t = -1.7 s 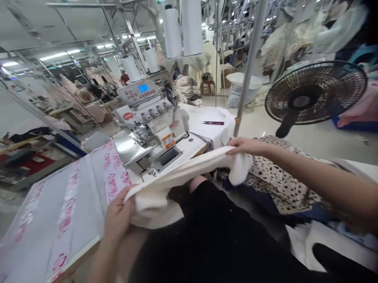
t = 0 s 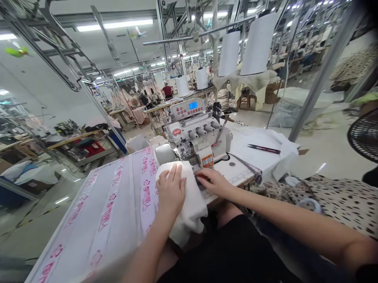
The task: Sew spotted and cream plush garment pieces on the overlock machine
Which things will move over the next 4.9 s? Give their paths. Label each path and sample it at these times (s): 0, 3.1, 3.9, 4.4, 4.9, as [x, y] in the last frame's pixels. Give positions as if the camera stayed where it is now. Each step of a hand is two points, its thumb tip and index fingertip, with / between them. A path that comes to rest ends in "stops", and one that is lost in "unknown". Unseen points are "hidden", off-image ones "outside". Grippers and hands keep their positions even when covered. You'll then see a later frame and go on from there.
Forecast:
spotted plush piece with white ears: hidden [255, 258] [246, 263] [243, 263] [241, 266]
right hand: [199, 177]/[196, 177] [311, 252]/[306, 250] outside/[286, 269] [285, 245]/[274, 229] [287, 259]/[272, 250]

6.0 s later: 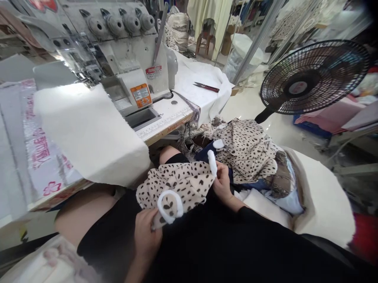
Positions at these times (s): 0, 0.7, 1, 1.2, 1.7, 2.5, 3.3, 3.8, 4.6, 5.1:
spotted plush piece with white ears: [176, 187] [171, 185] [172, 186] [172, 185] [171, 187] [173, 183] [141, 196] [53, 222] [88, 153] [83, 147]
left hand: [156, 218]/[157, 210] [154, 218]/[161, 210] [154, 215]/[159, 204] [154, 216]/[158, 204] [153, 212]/[143, 198] [162, 206]/[158, 200] [61, 241]/[56, 233] outside [69, 85]/[74, 91] [69, 92]/[80, 94]
right hand: [212, 172]/[216, 171] [208, 175]/[209, 176] [208, 175]/[209, 175] [208, 175]/[209, 173] [210, 175]/[209, 171] [170, 205]/[164, 198] [175, 150]/[178, 152] [150, 218]/[142, 210] [123, 137]/[130, 137] [110, 157]/[124, 160]

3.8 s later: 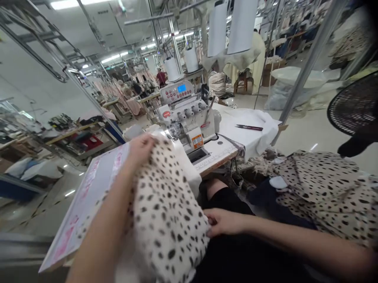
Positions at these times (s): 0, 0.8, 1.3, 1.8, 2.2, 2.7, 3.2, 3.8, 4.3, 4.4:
spotted plush piece with white ears: [165, 212] [175, 177] [174, 173] [175, 171] [176, 170] [176, 171] [176, 171] [171, 177] [164, 175] [162, 175]
left hand: [145, 142]/[152, 147] [170, 142]/[171, 144] [170, 145]/[173, 145] [170, 141]/[172, 143] [171, 141]/[173, 143] [171, 141]/[173, 143] [169, 139]/[169, 142] [157, 134]/[155, 129] [143, 169]/[137, 164] [141, 155]/[137, 149]
right hand: [212, 236]/[204, 227] [191, 168]/[195, 169] [186, 181]/[191, 185] [185, 174]/[194, 178] [190, 175]/[196, 177] [191, 172]/[200, 176] [192, 172]/[201, 175] [182, 154]/[190, 157] [185, 160]/[187, 154] [185, 161]/[187, 157]

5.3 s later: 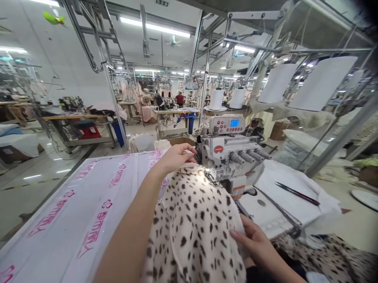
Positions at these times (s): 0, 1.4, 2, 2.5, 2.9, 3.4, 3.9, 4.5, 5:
spotted plush piece with white ears: [195, 228] [194, 228] [194, 226] [197, 228] [201, 214] [201, 233] [199, 235] [198, 234] [195, 237]
dark red thread snips: [298, 193] [298, 193] [298, 193] [298, 193] [293, 188] [290, 187] [267, 170] [219, 163] [210, 169]
left hand: [193, 155]/[196, 155] [190, 158]/[188, 160] [188, 153]/[187, 159] [193, 163]/[185, 165] [197, 160]/[191, 162] [205, 172]/[200, 168] [206, 169]/[201, 164] [201, 169]/[203, 168] [201, 173]/[204, 170]
right hand: [233, 230]/[225, 217] [233, 231]/[225, 219] [234, 230]/[226, 220] [238, 233]/[231, 223] [308, 197]/[300, 192] [303, 194]/[301, 196] [286, 178]/[282, 176] [224, 173]/[226, 167] [216, 179]/[221, 174]

